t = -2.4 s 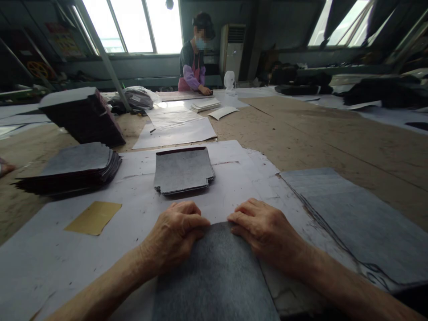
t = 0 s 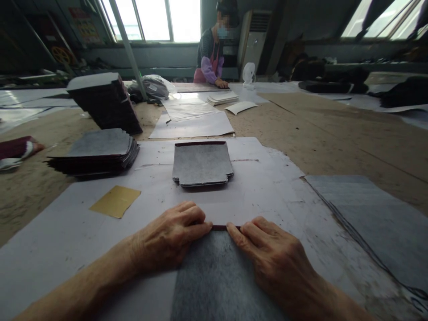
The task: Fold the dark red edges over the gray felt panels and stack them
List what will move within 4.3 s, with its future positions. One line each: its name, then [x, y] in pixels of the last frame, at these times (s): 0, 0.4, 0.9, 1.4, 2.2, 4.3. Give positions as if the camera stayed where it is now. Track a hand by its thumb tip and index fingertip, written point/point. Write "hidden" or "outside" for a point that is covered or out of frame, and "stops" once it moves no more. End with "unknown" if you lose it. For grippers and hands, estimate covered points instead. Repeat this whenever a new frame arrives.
gray felt panel with dark red backing: [224, 281] [218, 276] [209, 274] [207, 267] [202, 263] [227, 206]
left hand: [196, 230]/[216, 231] [200, 234]/[213, 236] [177, 231]/[197, 230] [178, 232]/[196, 229] [174, 267]/[193, 250] unknown
right hand: [247, 240]/[229, 230] [229, 235]/[215, 234] [221, 237]/[205, 229] [209, 233]/[197, 239] [206, 232]/[185, 228] [261, 171]/[274, 184]

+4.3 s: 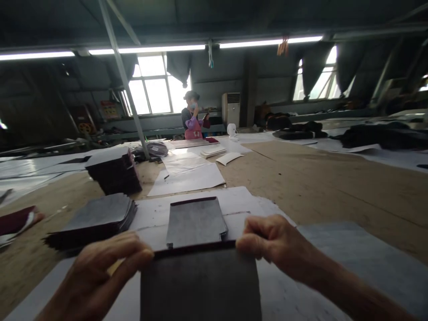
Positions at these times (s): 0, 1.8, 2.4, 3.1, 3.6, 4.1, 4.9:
gray felt panel with dark red backing: [201, 290] [194, 224] stops
gray felt panel with dark red backing: [364, 259] [364, 259] [387, 288] outside [355, 297] outside outside
right hand: [238, 238]/[253, 250] outside [412, 317]/outside outside unknown

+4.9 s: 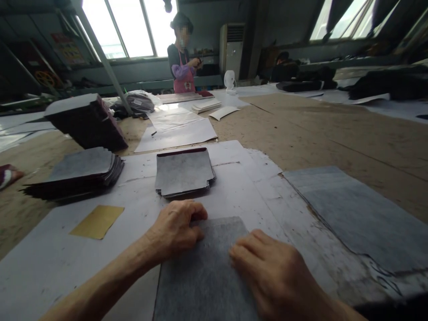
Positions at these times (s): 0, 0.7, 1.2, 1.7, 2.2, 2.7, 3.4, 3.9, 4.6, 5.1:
gray felt panel with dark red backing: [206, 272] [212, 268] [213, 268] [213, 267] [212, 268] [209, 272] [200, 273] [189, 269] [187, 267] [183, 262]
left hand: [199, 231]/[207, 220] [196, 228]/[213, 233] [201, 230]/[215, 235] [201, 231]/[214, 237] [200, 230]/[213, 238] [201, 231]/[215, 234] [176, 232]/[195, 234] [179, 233]/[193, 233] [164, 239]/[178, 235] [158, 258]/[176, 247]
right hand: [244, 252]/[232, 255] [243, 225]/[231, 223] [244, 231]/[230, 229] [254, 232]/[236, 219] [256, 220]/[245, 217] [243, 234]/[225, 229] [234, 235]/[212, 224] [202, 231]/[195, 233] [194, 235]/[183, 228] [188, 234]/[173, 234]

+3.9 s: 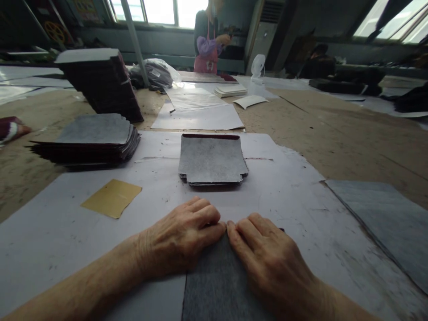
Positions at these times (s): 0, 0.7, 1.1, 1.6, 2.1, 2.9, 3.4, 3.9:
gray felt panel with dark red backing: [231, 284] [228, 281] [227, 276] [224, 275] [235, 294] hidden hidden [253, 241]
left hand: [212, 232]/[227, 235] [193, 236]/[209, 234] [189, 260]/[211, 250] [195, 277]/[210, 255] [192, 288]/[212, 264] unknown
right hand: [244, 238]/[228, 235] [235, 240]/[214, 226] [224, 236]/[203, 232] [225, 234]/[196, 224] [224, 231]/[196, 227] [217, 240]/[218, 227] unknown

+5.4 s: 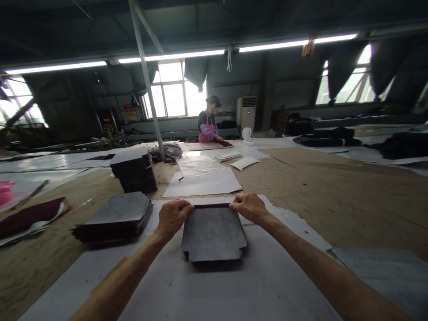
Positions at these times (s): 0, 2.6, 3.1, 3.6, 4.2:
gray felt panel with dark red backing: [388, 278] outside hidden hidden outside
left hand: [192, 205]/[192, 209] outside outside [320, 269]/[338, 310] outside/[241, 320]
right hand: [230, 202]/[235, 205] outside unknown

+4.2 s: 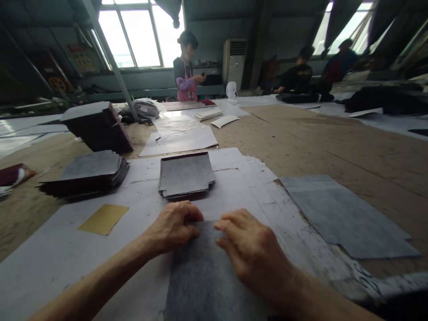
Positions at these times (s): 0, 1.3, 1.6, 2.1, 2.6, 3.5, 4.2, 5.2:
gray felt panel with dark red backing: [211, 272] [215, 267] [216, 267] [218, 264] [218, 266] [205, 268] [205, 267] [203, 260]
left hand: [195, 231]/[203, 224] [192, 228]/[209, 234] [192, 227]/[210, 234] [192, 226]/[213, 231] [193, 225]/[212, 231] [181, 225]/[194, 232] [179, 223]/[187, 228] [166, 261]/[184, 247]
right hand: [221, 239]/[212, 234] [238, 233]/[229, 232] [245, 232]/[237, 233] [254, 226]/[244, 229] [272, 217]/[252, 212] [224, 230]/[208, 225] [207, 232]/[195, 235] [210, 233]/[182, 226]

